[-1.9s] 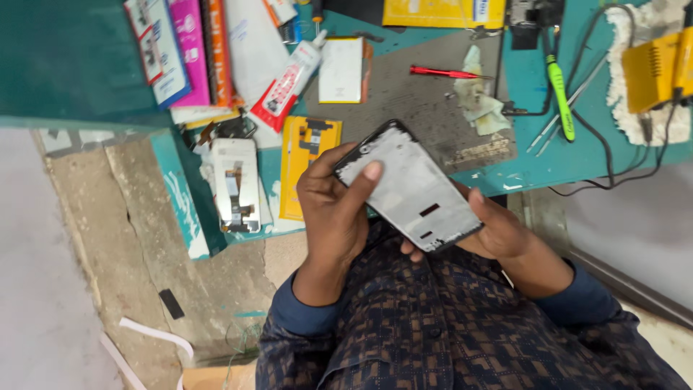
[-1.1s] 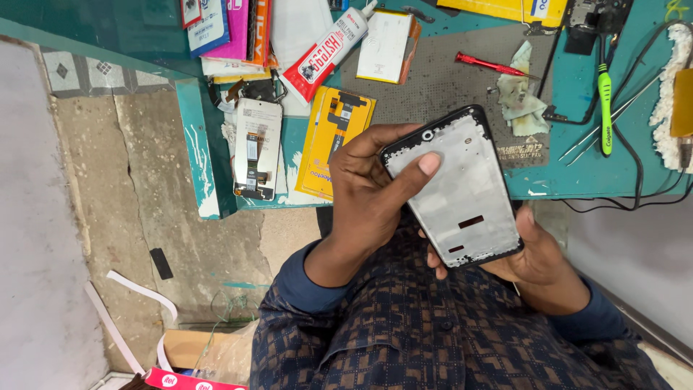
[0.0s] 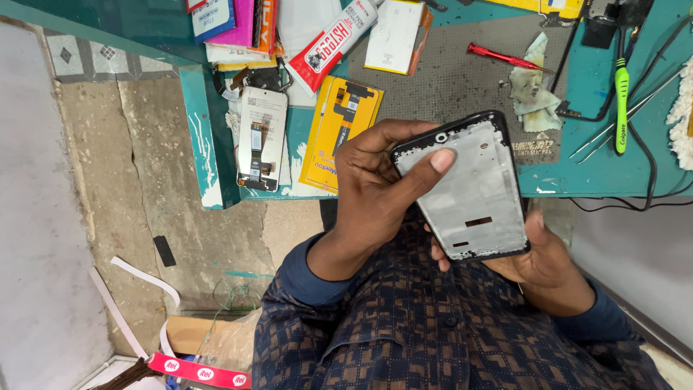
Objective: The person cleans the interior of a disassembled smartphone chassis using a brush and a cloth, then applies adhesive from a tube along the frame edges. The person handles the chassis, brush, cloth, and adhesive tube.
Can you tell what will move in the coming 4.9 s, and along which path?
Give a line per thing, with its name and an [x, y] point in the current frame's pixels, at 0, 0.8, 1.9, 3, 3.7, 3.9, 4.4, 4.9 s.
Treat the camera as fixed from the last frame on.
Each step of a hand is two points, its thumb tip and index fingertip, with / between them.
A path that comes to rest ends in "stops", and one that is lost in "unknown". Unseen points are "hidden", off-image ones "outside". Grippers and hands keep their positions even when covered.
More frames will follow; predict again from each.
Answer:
smartphone chassis: [461, 187] [501, 169] outside [606, 121] [578, 141] [588, 134] [584, 120] [517, 95]
green and black toothbrush: [622, 92] [622, 92] [622, 92] [622, 92] [622, 92] [622, 92] [622, 92] outside
left hand: [443, 158]/[438, 132] [486, 130]/[475, 111] [617, 103]/[580, 34] [501, 92]/[506, 69] [460, 107]/[480, 90] [477, 117]/[486, 78] [512, 137]/[491, 65] [486, 101]/[467, 52]
right hand: [545, 212]/[449, 188] [604, 195]/[481, 170] [642, 190]/outside [570, 199]/outside [552, 212]/[674, 159] [558, 211]/outside [556, 194]/[688, 129] outside

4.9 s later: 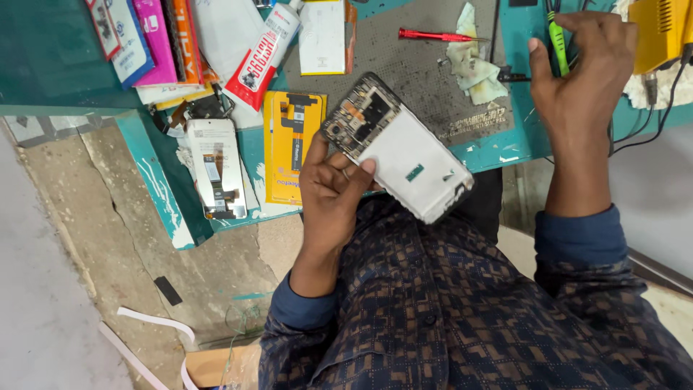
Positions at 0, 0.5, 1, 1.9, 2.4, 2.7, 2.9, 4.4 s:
smartphone chassis: [397, 148] [407, 173] [408, 184] [401, 179] [399, 176] [388, 175] [385, 179] [374, 146]
green and black toothbrush: [557, 35] [565, 48] [467, 160] [463, 162] [478, 172] [469, 218] [462, 223] [569, 35]
left hand: [372, 160]/[351, 120] [388, 179]/[377, 135] [393, 188]/[386, 143] [382, 185]/[375, 137] [380, 179]/[365, 132] [347, 154]/[344, 116] [345, 145]/[346, 119] [365, 163]/[333, 128]
right hand: [547, 58]/[559, 31] [566, 71]/[562, 69] [438, 157]/[446, 147] [437, 156]/[447, 147] [445, 179]/[456, 166] [429, 212]/[430, 186] [422, 214]/[424, 187] [568, 50]/[579, 23]

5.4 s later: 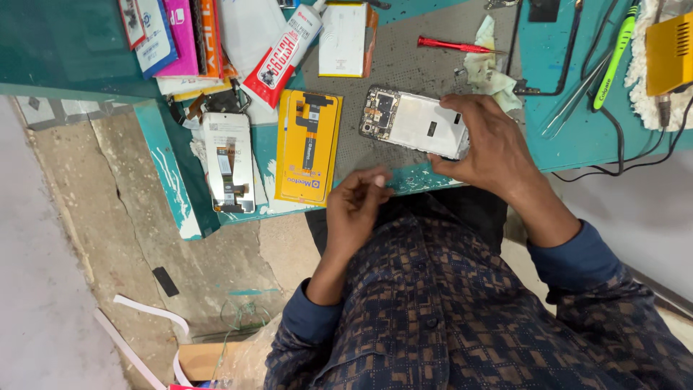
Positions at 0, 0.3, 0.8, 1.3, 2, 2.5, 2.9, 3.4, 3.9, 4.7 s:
smartphone chassis: [416, 122] [411, 124] [410, 122] [427, 103] [423, 101] [415, 113] [404, 134] [403, 133] [412, 127] [414, 110]
left hand: [381, 180]/[384, 171] [376, 179]/[380, 183] [385, 179]/[383, 173] [383, 181]/[381, 173] [383, 178]/[380, 170] [351, 152]/[343, 136] [345, 114]/[344, 100] [344, 115]/[341, 104] [348, 128]/[345, 108] [299, 165]/[297, 163]
right hand: [434, 158]/[446, 101] [429, 159]/[441, 111] [434, 149]/[433, 127] [473, 107]/[422, 114] [434, 142]/[452, 114] [423, 153]/[442, 123] [413, 174]/[427, 142] [417, 170]/[427, 138] [434, 155]/[435, 127] [430, 139]/[431, 111]

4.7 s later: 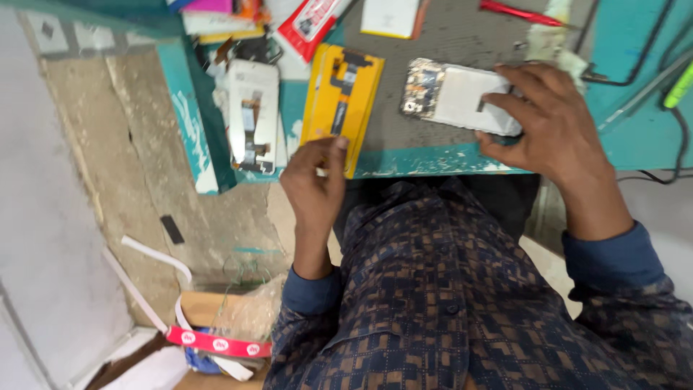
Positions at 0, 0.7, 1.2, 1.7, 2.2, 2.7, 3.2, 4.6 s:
smartphone chassis: [462, 96] [440, 117] [440, 117] [440, 117] [440, 117] [440, 117] [440, 117] [434, 123]
tiny black strip: hidden hidden hidden hidden [407, 165] [408, 149] [410, 148] hidden
left hand: [337, 142]/[335, 140] [313, 164]/[302, 161] [322, 162]/[311, 160] [359, 173]/[352, 167] [397, 161]/[402, 144] [394, 149]/[401, 140] [396, 146]/[400, 137] [375, 147]/[373, 121]

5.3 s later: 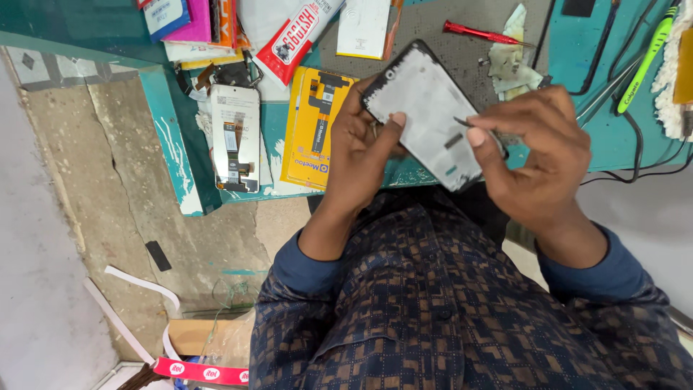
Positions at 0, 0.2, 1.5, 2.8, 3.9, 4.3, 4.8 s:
smartphone chassis: [433, 116] [433, 155] [421, 179] [425, 180] [425, 207] [422, 214] [422, 213]
tiny black strip: [462, 121] [448, 120] [435, 160] hidden hidden hidden hidden
left hand: [403, 117]/[390, 77] [414, 142]/[412, 99] [397, 159]/[410, 127] [406, 166]/[412, 130] [408, 166]/[420, 151] [409, 169]/[423, 158] [412, 170]/[422, 162]
right hand: [469, 128]/[476, 126] [456, 125]/[462, 119] [441, 165]/[452, 157] [419, 164]/[413, 159] [419, 169]/[414, 165] [427, 167]/[421, 151] [428, 160]/[443, 135]

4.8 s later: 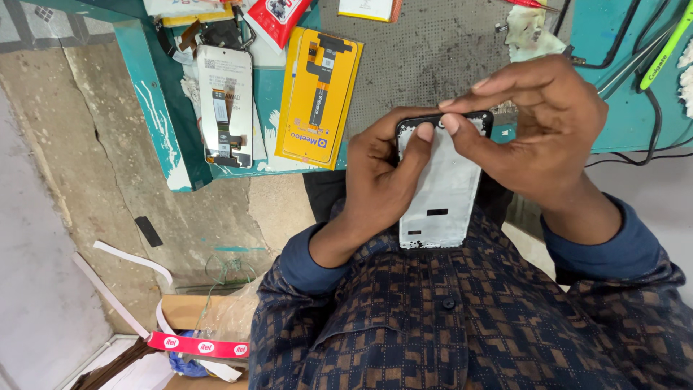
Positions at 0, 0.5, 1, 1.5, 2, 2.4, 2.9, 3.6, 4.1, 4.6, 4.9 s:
smartphone chassis: [441, 180] [440, 177] [437, 181] [431, 187] [440, 191] [438, 189] [434, 183] [434, 171] [447, 169] [432, 163] [438, 170]
green and black toothbrush: [676, 38] [676, 38] [676, 38] [676, 38] [676, 38] [676, 38] [676, 38] hidden hidden [607, 103] [557, 94]
left hand: [430, 129]/[442, 120] [431, 124]/[442, 116] [429, 121]/[440, 118] [436, 133]/[444, 127] [445, 135]/[456, 131] [445, 132]/[453, 131] [441, 128]/[450, 126] [438, 107]/[451, 104] [457, 99]/[470, 98] [441, 97]/[452, 93] [454, 103]/[460, 106]
right hand: [452, 114]/[477, 79] [438, 115]/[464, 73] [437, 113]/[458, 68] [434, 137]/[451, 107] [482, 80]/[476, 62] [464, 120]/[473, 100] [460, 128]/[461, 107] [650, 13]/[661, 10] unknown

